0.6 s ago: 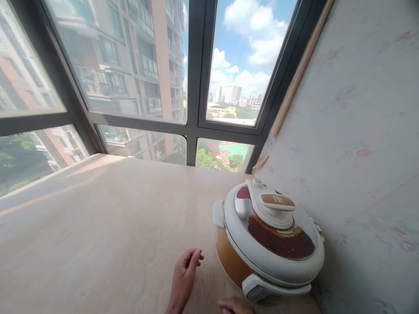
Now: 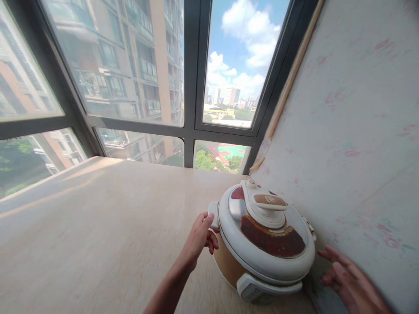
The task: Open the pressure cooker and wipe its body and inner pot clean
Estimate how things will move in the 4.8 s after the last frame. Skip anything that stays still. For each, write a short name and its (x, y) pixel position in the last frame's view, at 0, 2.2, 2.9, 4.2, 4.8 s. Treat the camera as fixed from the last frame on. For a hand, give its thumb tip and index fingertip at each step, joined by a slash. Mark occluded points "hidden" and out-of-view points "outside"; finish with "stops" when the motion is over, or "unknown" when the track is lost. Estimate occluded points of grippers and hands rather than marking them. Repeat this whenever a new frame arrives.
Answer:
gray patterned cloth: hidden (274, 257) (267, 240) (137, 217) (139, 212)
left hand: (214, 213)/(215, 220) outside (199, 261)/(203, 262) (145, 219)/(145, 208) (158, 222)/(163, 211)
right hand: (330, 255)/(318, 244) (155, 237)/(153, 234) (267, 254)/(277, 239) (205, 260)/(201, 257) (202, 265)/(198, 263)

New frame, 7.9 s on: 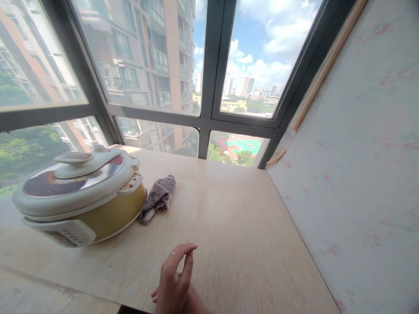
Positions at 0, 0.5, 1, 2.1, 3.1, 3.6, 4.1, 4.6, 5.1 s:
left hand: (190, 252)/(196, 249) (201, 245)/(207, 242) (202, 245)/(209, 244) (200, 247)/(207, 247) stops

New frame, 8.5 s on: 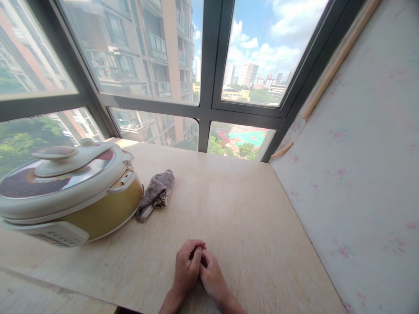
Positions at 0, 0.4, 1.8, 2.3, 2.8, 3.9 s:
left hand: (199, 246)/(205, 247) (198, 247)/(205, 247) (145, 270)/(151, 256) (97, 275)/(140, 241) (136, 297)/(148, 260) unknown
right hand: (190, 256)/(186, 255) (190, 257)/(186, 256) (155, 311)/(142, 303) (140, 310)/(141, 265) unknown

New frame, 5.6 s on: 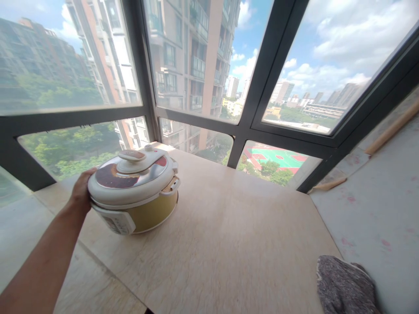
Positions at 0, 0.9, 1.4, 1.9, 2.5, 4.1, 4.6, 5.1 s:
white and gold pressure cooker: (135, 192) (135, 192) (130, 193) (133, 200) (174, 218) (213, 222) stops

